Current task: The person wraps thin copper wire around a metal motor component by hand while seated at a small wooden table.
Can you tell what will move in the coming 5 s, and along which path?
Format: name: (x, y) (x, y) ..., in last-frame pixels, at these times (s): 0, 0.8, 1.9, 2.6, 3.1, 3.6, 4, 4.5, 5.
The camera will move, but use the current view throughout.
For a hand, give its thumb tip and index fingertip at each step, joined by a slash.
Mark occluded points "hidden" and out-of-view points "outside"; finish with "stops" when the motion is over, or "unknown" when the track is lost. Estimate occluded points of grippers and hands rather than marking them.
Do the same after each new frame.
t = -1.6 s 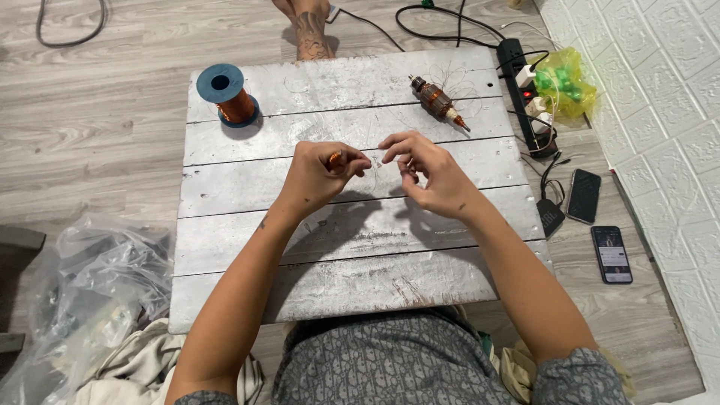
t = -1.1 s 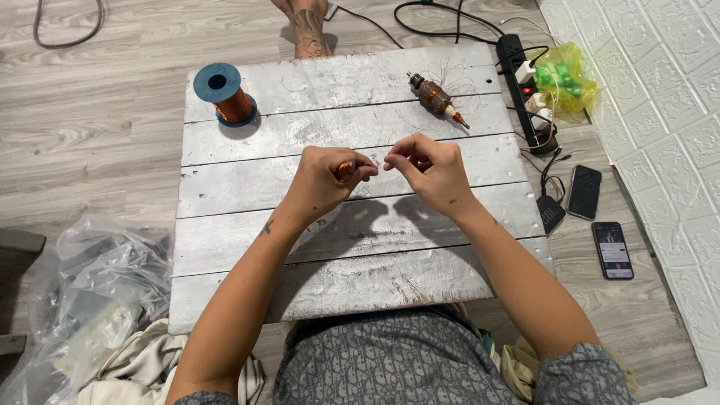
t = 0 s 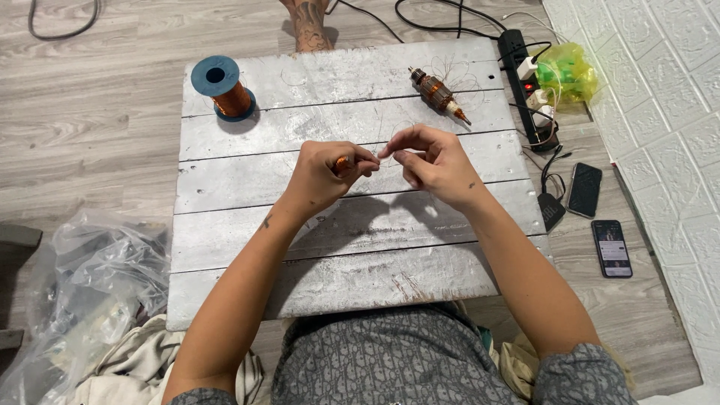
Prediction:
slim copper-wound metal rod: (341, 164) (330, 153) (322, 148) (323, 149) (325, 151) (335, 157) (336, 162) (326, 151) (328, 146)
left hand: (376, 161)/(343, 182) (373, 164)/(333, 177) (366, 146)/(326, 171) (365, 145)/(328, 172) (365, 145)/(331, 172) (365, 148)/(335, 172) (369, 152)/(336, 175) (366, 146)/(327, 170) (369, 151)/(331, 168)
right hand: (396, 156)/(389, 146) (390, 160)/(389, 152) (398, 159)/(414, 104) (390, 148)/(387, 148) (384, 163)/(387, 155) (387, 151)/(385, 153) (389, 156)/(382, 155) (389, 162)/(379, 155) (381, 163)/(376, 155)

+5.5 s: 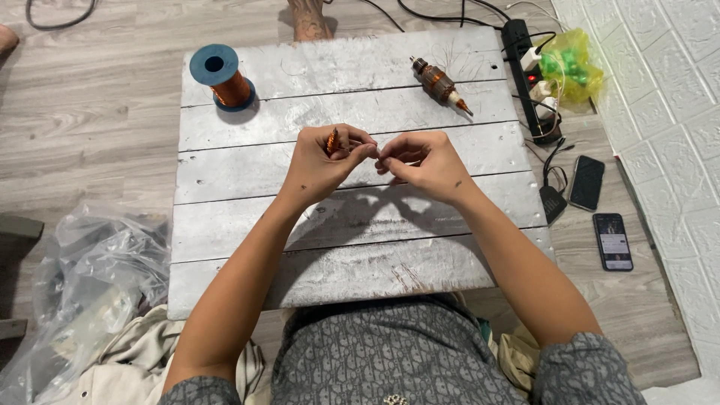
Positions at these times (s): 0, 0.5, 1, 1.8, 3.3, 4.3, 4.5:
slim copper-wound metal rod: (332, 144) (347, 152) (348, 150) (345, 142) (331, 136) stops
thin copper wire strand: (378, 156) (386, 160) (385, 162) (388, 162) (377, 144) stops
right hand: (386, 163)/(379, 156) (382, 163)/(380, 155) (381, 170)/(375, 162) (382, 162)/(381, 159) (384, 152)/(382, 147) (387, 150)/(381, 139) (387, 153)/(377, 145)

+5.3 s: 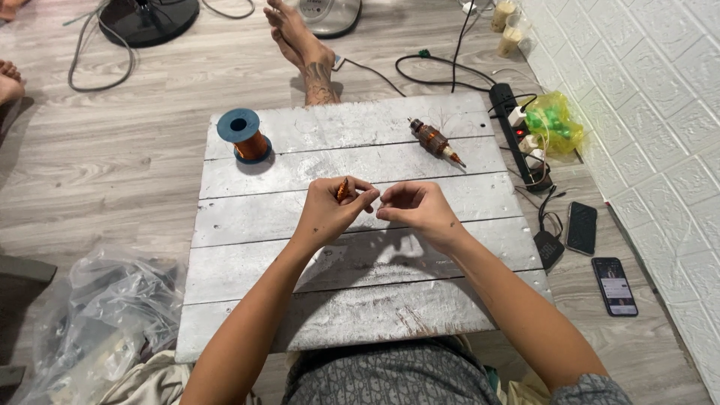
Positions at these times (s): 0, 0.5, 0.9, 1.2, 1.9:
slim copper-wound metal rod: (342, 194) (322, 202) (316, 201) (323, 204) (333, 194)
thin copper wire strand: (380, 201) (379, 197) (384, 195) (374, 196) (350, 197)
left hand: (374, 194)/(343, 214) (359, 181)/(327, 204) (355, 184)/(320, 205) (358, 195)/(328, 211) (360, 202)/(351, 215)
right hand: (377, 213)/(379, 201) (397, 184)/(386, 200) (394, 190)/(390, 181) (389, 208)/(401, 201) (353, 196)/(353, 194)

